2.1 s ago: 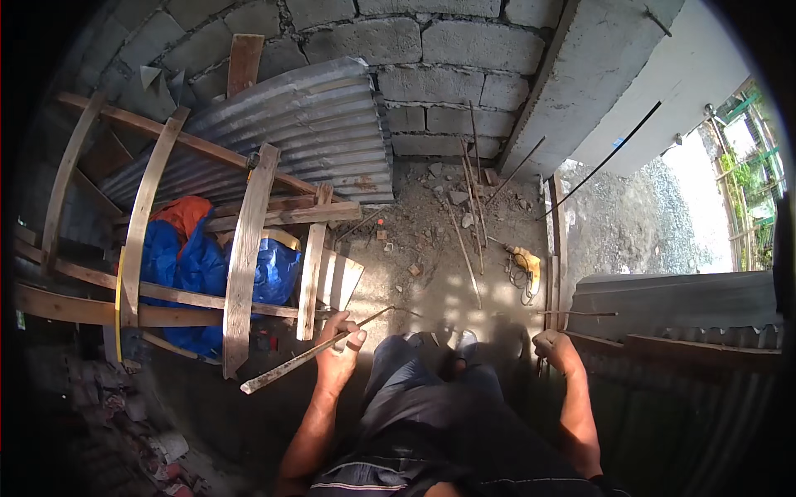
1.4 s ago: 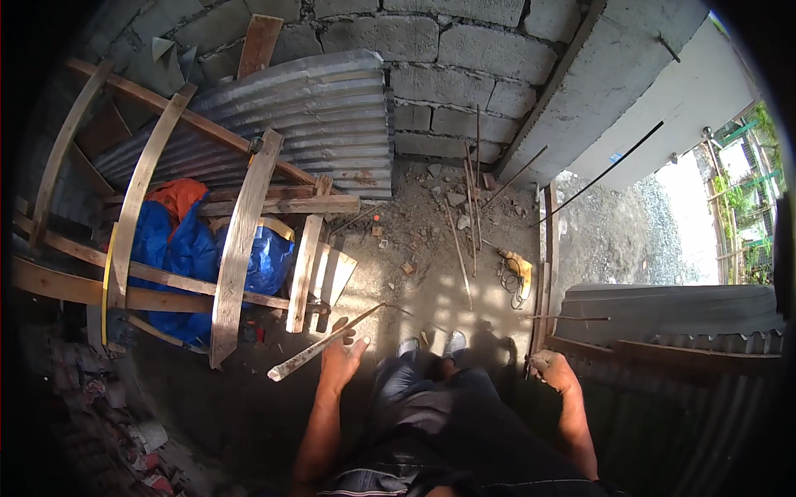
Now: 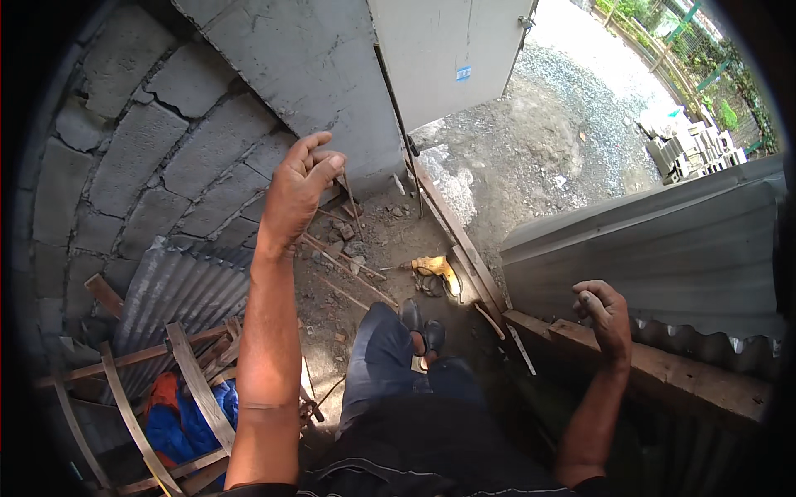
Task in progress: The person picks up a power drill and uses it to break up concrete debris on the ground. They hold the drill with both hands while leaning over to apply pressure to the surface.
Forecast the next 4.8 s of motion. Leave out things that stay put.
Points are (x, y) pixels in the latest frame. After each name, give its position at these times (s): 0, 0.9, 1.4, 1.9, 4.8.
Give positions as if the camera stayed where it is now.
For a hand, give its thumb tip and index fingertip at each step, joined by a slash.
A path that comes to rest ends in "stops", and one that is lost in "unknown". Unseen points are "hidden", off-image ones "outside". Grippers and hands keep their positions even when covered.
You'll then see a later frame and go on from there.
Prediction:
left hand: (339, 156)/(331, 138) outside outside outside unknown
right hand: (583, 293)/(576, 291) (499, 176)/(498, 180) (383, 119)/(394, 92) (361, 103)/(381, 104) (346, 75)/(344, 97)

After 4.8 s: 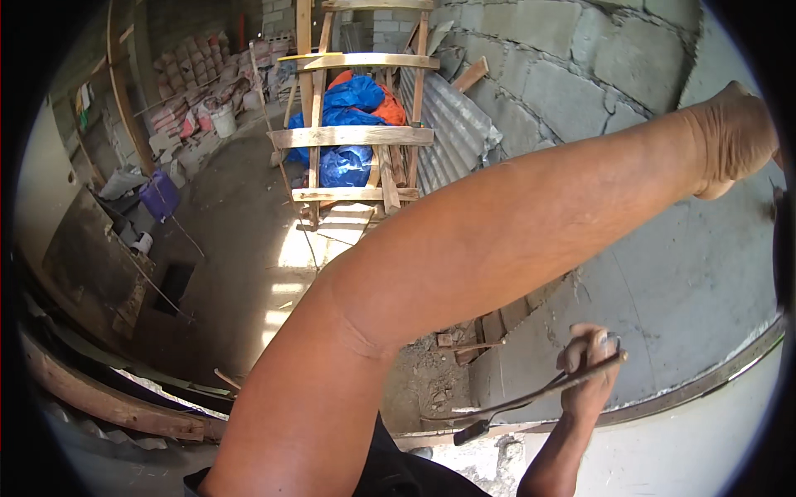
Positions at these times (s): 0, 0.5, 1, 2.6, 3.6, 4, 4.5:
yellow power drill: (364, 398) (364, 398) (364, 398) (391, 388) (308, 233) (334, 194) (306, 139)
black extension socket with cord: (471, 432) (456, 344) (392, 295) (386, 293) stops
right hand: (597, 335)/(569, 335) (480, 233)/(470, 243) (439, 238)/(428, 236) (506, 385)/(471, 411) (499, 406)/(497, 412) (518, 398)/(501, 414) (530, 432)/(513, 445)

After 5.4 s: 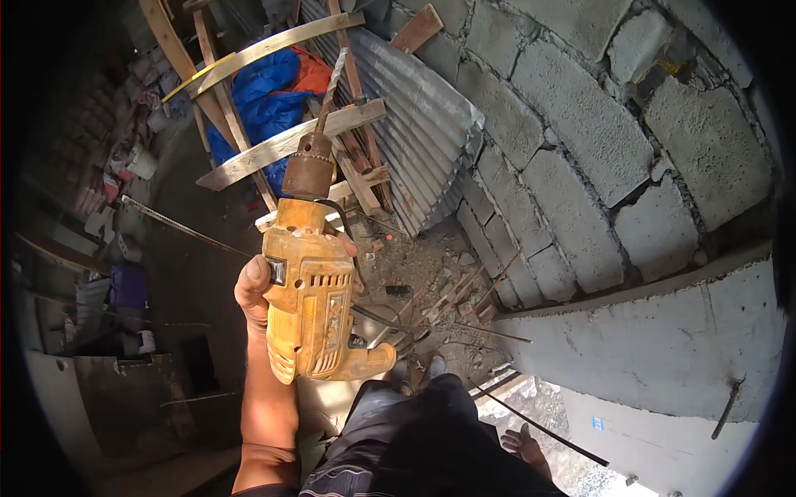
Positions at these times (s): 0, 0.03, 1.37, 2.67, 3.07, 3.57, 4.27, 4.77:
yellow power drill: (308, 292) (318, 288) (329, 181) (270, 80) (286, 126) (342, 227) (345, 266) (354, 261)
left hand: (242, 256)/(329, 221) (251, 250)/(339, 217) (314, 134)/(372, 150) (265, 23)/(318, 36) (274, 76)/(319, 87) (351, 192)/(363, 211) (344, 248)/(347, 253) (355, 244)/(359, 252)
right hand: (526, 423)/(505, 433) (526, 421)/(506, 430) (442, 263)/(431, 265) (451, 332)/(454, 333) (485, 344)/(481, 334) (441, 332)/(441, 329) (359, 323)/(358, 326) (395, 302)/(395, 307)

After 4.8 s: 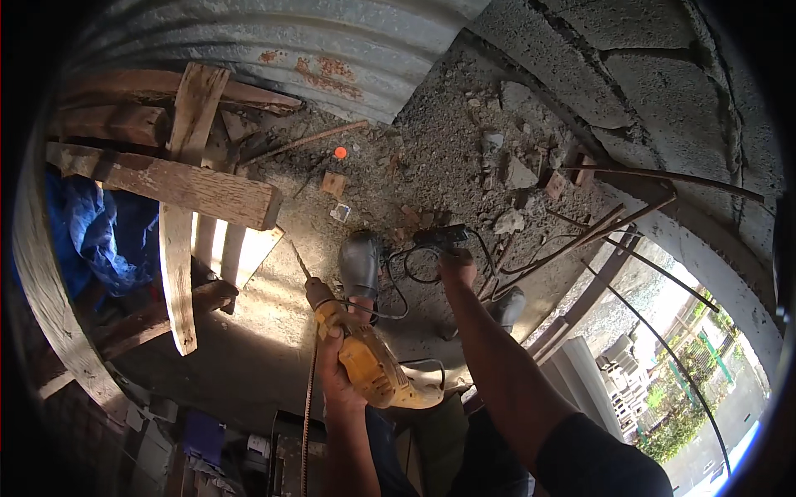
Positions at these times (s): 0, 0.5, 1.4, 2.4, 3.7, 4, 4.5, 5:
yellow power drill: (368, 362) (365, 364) (395, 355) (445, 355) (502, 166) (471, 121) (467, 123) (474, 114)
black extension socket with cord: (440, 235) (432, 239) (447, 252) stops
left hand: (331, 329)/(347, 308) (339, 335)/(350, 314) (373, 317)/(386, 314) (418, 318)/(416, 312) (375, 396)/(315, 363) (368, 397)/(314, 366) (359, 399)/(305, 367) (363, 397)/(312, 366)
right hand: (443, 250)/(446, 252) (442, 242)/(447, 246) (450, 312)/(452, 301) (446, 407)/(462, 373) (491, 210)/(501, 198) (454, 147)/(469, 148) (450, 148)/(464, 151) (457, 142)/(471, 143)

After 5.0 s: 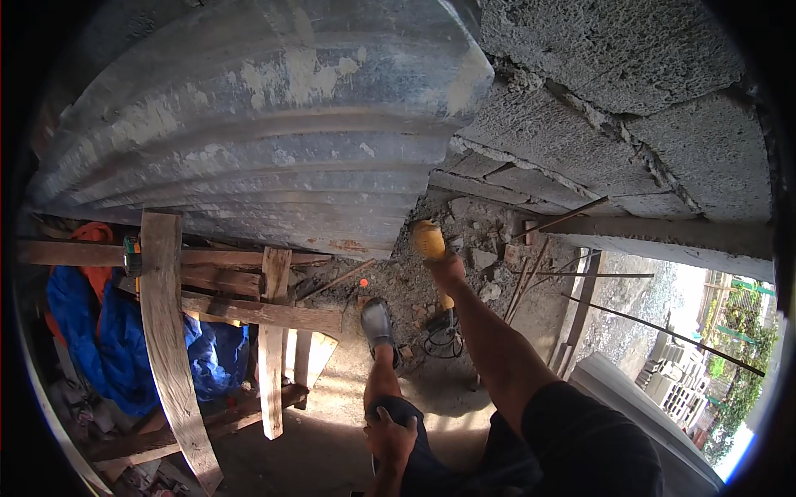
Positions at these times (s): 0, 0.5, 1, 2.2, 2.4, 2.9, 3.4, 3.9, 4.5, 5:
yellow power drill: (430, 241) (432, 261) (424, 258) (426, 260) (414, 271) (404, 271) (404, 271) (410, 268) (410, 257) (424, 247)
left hand: (412, 420)/(377, 408) (413, 418)/(378, 407) (412, 417)/(378, 407) (414, 418)/(380, 406) (410, 420)/(375, 409) (407, 420)/(373, 407) (406, 420)/(372, 407) (409, 418)/(374, 406) (412, 416)/(377, 408) (431, 411)/(396, 407)
right hand: (425, 262)/(435, 257) (426, 279)/(435, 275) (421, 278)/(433, 271) (425, 281)/(437, 271) (421, 295)/(429, 279) (408, 294)/(415, 284) (408, 296)/(416, 286) (421, 289)/(426, 280) (417, 271)/(423, 266) (432, 264)/(440, 257)

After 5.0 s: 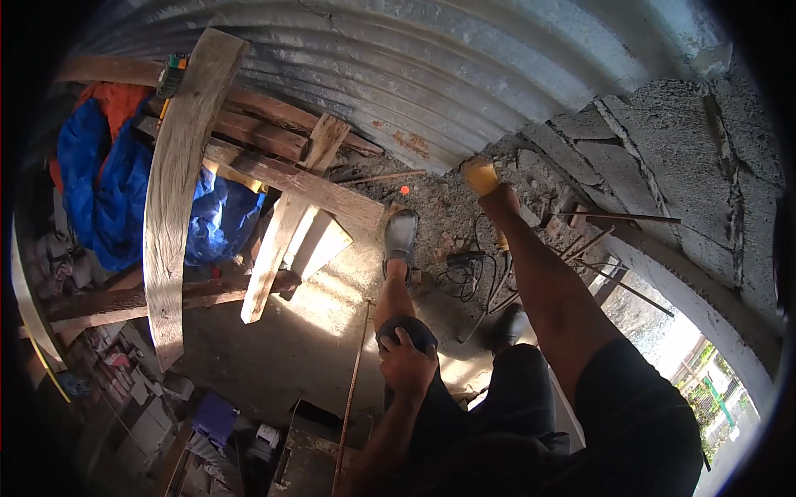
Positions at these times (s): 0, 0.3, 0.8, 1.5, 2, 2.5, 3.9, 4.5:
right hand: (484, 198)/(492, 196) (488, 196)/(495, 194) (488, 199)/(499, 193) (493, 198)/(498, 191) (494, 199)/(500, 192) (493, 200)/(500, 190) (497, 196)/(502, 185) (498, 196)/(503, 184)

